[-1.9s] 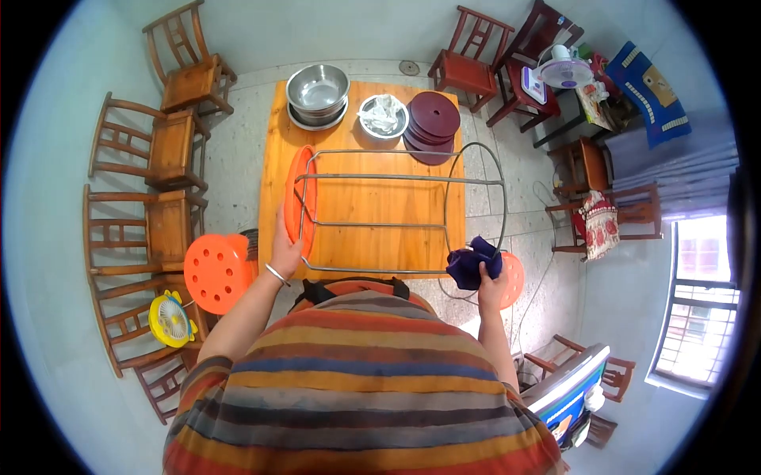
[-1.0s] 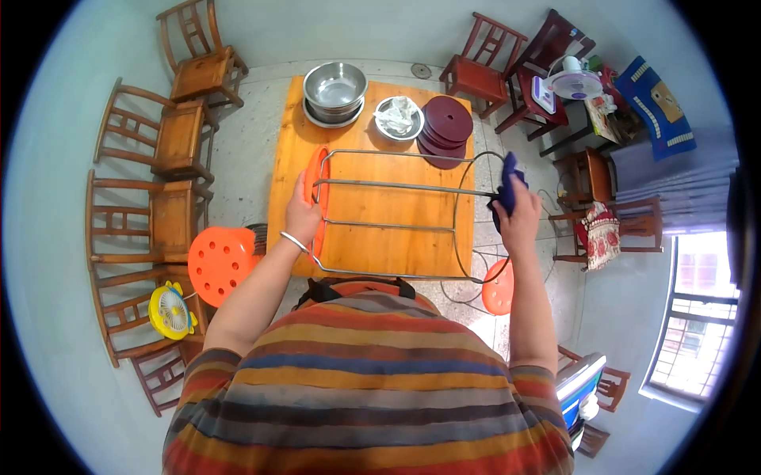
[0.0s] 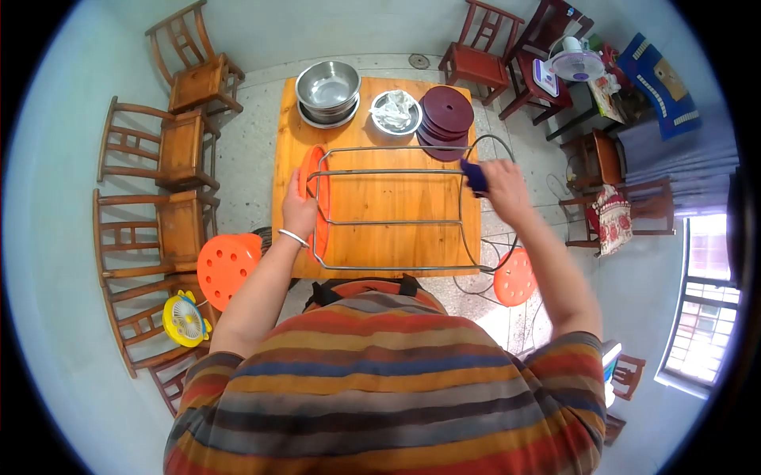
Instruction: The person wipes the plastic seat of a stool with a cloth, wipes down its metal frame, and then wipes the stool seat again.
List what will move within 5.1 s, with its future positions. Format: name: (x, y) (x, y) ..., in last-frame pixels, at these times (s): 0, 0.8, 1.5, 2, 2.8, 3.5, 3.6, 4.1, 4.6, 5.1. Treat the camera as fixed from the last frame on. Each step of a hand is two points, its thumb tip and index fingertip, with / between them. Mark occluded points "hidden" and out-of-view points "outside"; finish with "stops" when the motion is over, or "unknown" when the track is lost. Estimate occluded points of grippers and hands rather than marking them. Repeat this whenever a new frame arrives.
orange stool with metal frame: (398, 207) (400, 203) (404, 205) (398, 213) (396, 213) (325, 213) (324, 224) (365, 228) (392, 238) (388, 245)
dark purple cloth: (474, 177) (353, 189) (330, 200) (496, 214) (498, 228) (416, 234) (470, 223) (571, 275) (442, 288) (556, 256)
left hand: (312, 196)/(299, 166) (313, 208)/(298, 179) (316, 219)/(298, 190) (321, 235)/(303, 208) (330, 210)/(321, 186) (239, 242)/(267, 223) (238, 251)/(272, 239) (281, 274)/(318, 268) (322, 295)/(355, 292) (323, 296)/(350, 306)
right hand: (479, 186)/(480, 168) (366, 188)/(362, 178) (331, 204)/(334, 199) (560, 196)/(534, 179) (496, 241)/(510, 206) (456, 222)/(453, 189) (518, 223)/(510, 187) (612, 256)/(592, 211) (444, 306)/(441, 286) (571, 267)/(575, 233)

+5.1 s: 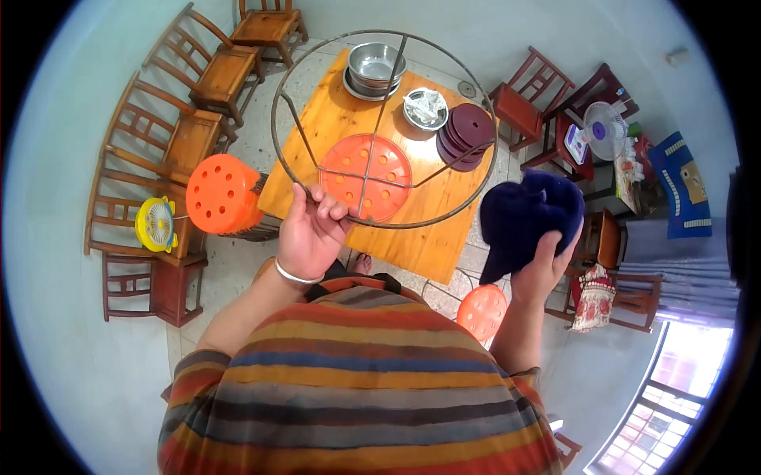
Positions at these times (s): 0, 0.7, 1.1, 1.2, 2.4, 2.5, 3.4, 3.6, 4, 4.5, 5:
orange stool with metal frame: (373, 159) (380, 159) (387, 158) (386, 157) (402, 159) (406, 160) (409, 155) (407, 156) (399, 149) (390, 143) (385, 148)
dark purple cloth: (529, 217) (470, 174) (498, 171) (507, 180) (479, 171) (482, 183) (490, 167) (479, 188) (490, 150) (420, 199) (451, 185)
left hand: (296, 184)/(315, 200) (295, 180)/(312, 201) (289, 174)/(306, 193) (283, 173)/(302, 191) (282, 164)/(302, 181) (283, 158)/(301, 176) (406, 248)/(413, 232) (402, 244)/(408, 232) (365, 226)/(361, 215) (370, 219)/(361, 213) (351, 216)/(338, 213)
right hand: (543, 230)/(552, 202) (458, 212)/(453, 190) (523, 184)/(524, 165) (553, 182)/(540, 164) (483, 186)/(504, 165) (483, 197)/(502, 179) (496, 173)/(509, 155) (462, 220)/(469, 202) (504, 157)/(510, 141) (426, 232)/(413, 219) (445, 214)/(437, 208)

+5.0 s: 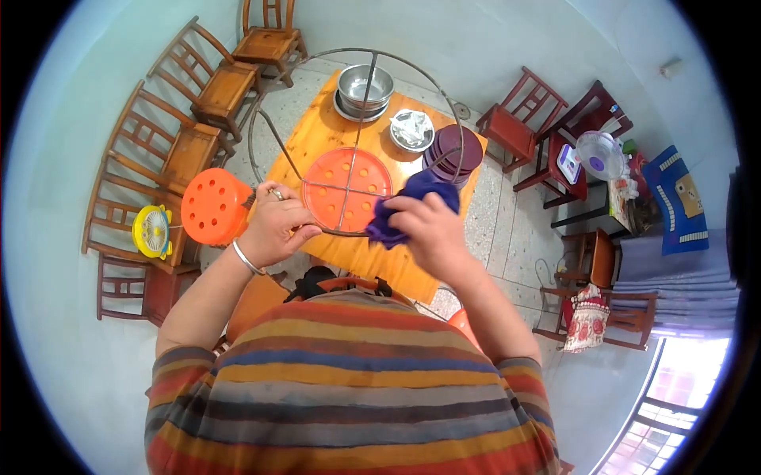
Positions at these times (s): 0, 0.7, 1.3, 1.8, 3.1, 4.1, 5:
orange stool with metal frame: (351, 169) (357, 177) (365, 171) (355, 179) stops
dark purple cloth: (413, 204) (431, 221) (351, 223) (535, 233) (517, 199) (508, 216) (506, 162)
left hand: (318, 232)/(307, 228) (294, 213)/(281, 211) (325, 241)/(323, 236) (304, 237)/(288, 231) (323, 255)/(315, 248) (352, 268)/(335, 266) (356, 267)/(335, 271)
right hand: (407, 232)/(398, 226) (443, 245)/(444, 231) (361, 272)/(347, 264) (562, 245)/(551, 214) (521, 198)/(527, 184) (525, 207)/(512, 194) (516, 147)/(508, 140)

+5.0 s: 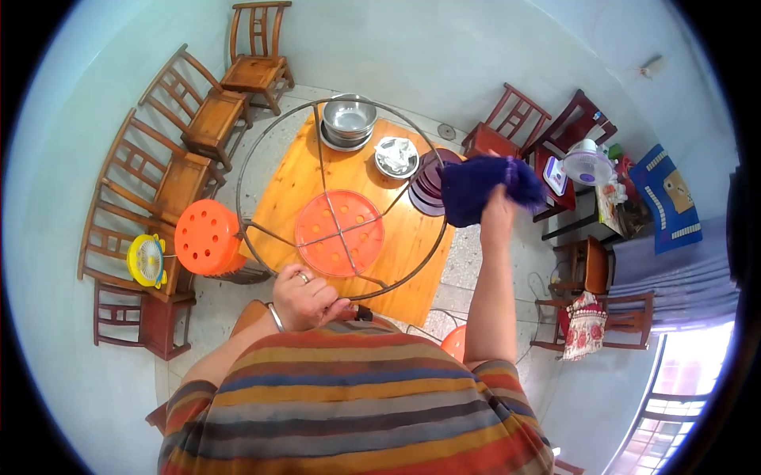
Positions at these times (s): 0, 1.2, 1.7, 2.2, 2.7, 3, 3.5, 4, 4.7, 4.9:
orange stool with metal frame: (340, 216) (347, 226) (345, 229) (345, 230) (357, 212) (355, 210) (339, 205) (346, 211) (353, 212) (357, 215)
dark purple cloth: (485, 188) (447, 247) (442, 285) (426, 249) (414, 253) (382, 280) (437, 275) (436, 213) (439, 237) (454, 219)
left hand: (344, 298)/(324, 302) (341, 305)/(321, 303) (332, 309)/(311, 306) (331, 307)/(311, 302) (279, 252)/(272, 238) (342, 300)/(333, 291) (347, 291)/(327, 290) (352, 299)/(329, 293) (355, 296)/(331, 297) (347, 298)/(322, 295)
right hand: (494, 173)/(487, 165) (441, 233)/(430, 232) (413, 278)/(419, 266) (443, 232)/(437, 223) (429, 242)/(424, 235) (394, 269)/(390, 264) (464, 265)/(450, 259) (445, 200)/(448, 191) (451, 226)/(444, 222) (461, 200)/(458, 202)

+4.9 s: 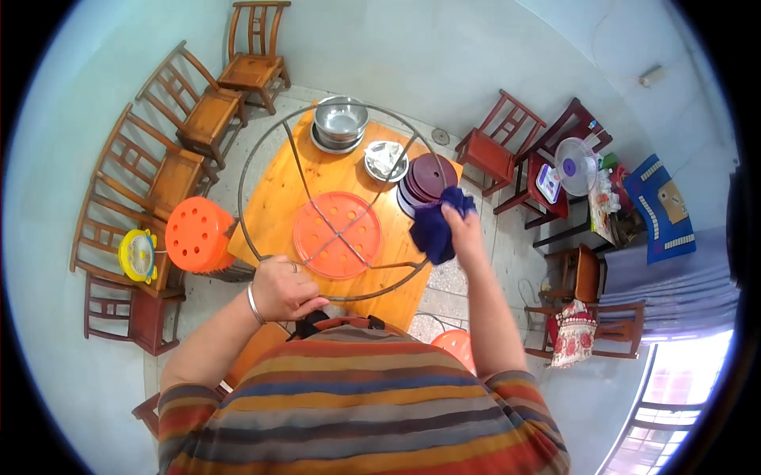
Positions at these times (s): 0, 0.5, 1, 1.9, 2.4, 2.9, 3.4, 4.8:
orange stool with metal frame: (339, 218) (344, 217) (341, 218) (328, 211) (329, 216) (334, 217) (340, 226) (353, 226)
dark purple cloth: (438, 226) (431, 182) (399, 267) (429, 191) (412, 152) (433, 214) (426, 175) (398, 131)
left hand: (325, 301)/(301, 297) (316, 298)/(295, 287) (229, 219)/(217, 180) (257, 253)/(228, 208) (259, 246)/(229, 217) (257, 243)/(235, 203) (263, 240)/(245, 202) (299, 150)/(317, 130)
right hand: (444, 206)/(442, 209) (436, 156)/(436, 158) (415, 254)/(405, 251) (436, 177)/(438, 160) (415, 136)/(421, 141) (440, 192)/(439, 191) (431, 149)/(429, 152) (403, 138)/(411, 125)

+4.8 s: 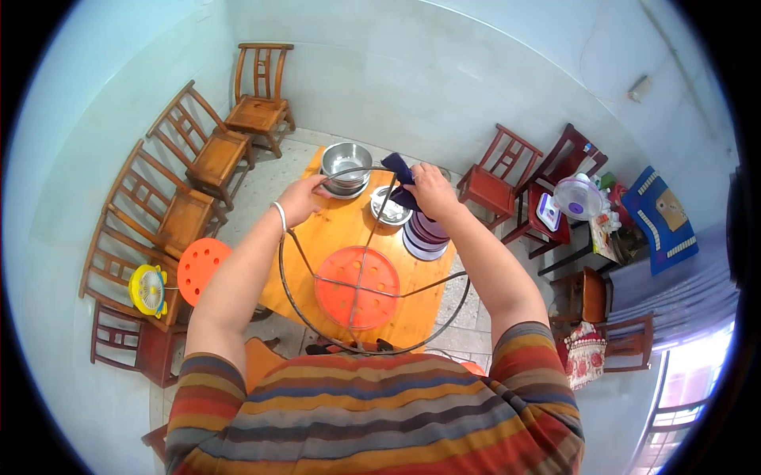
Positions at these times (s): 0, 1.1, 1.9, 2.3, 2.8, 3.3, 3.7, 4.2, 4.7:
orange stool with metal frame: (364, 271) (362, 275) (353, 279) (353, 273) (352, 277) (353, 275) (353, 276) (353, 280) (354, 284)
dark purple cloth: (402, 180) (422, 196) (295, 231) (372, 172) (355, 171) (293, 204) (337, 168) (287, 226) (291, 272)
left hand: (312, 201)/(327, 181) (297, 223)/(277, 191) (298, 290)/(279, 245) (304, 278)/(288, 235) (304, 278)/(291, 238) (303, 280)/(291, 240) (305, 277)/(292, 237) (302, 265)/(290, 233) (268, 207)/(277, 196)
right hand: (407, 186)/(414, 174) (424, 180)/(434, 174) (291, 218)/(293, 206) (377, 146)/(384, 132) (357, 169)/(363, 146) (302, 200)/(295, 186) (333, 170)/(335, 156) (291, 237)/(291, 199) (298, 277)/(284, 250)

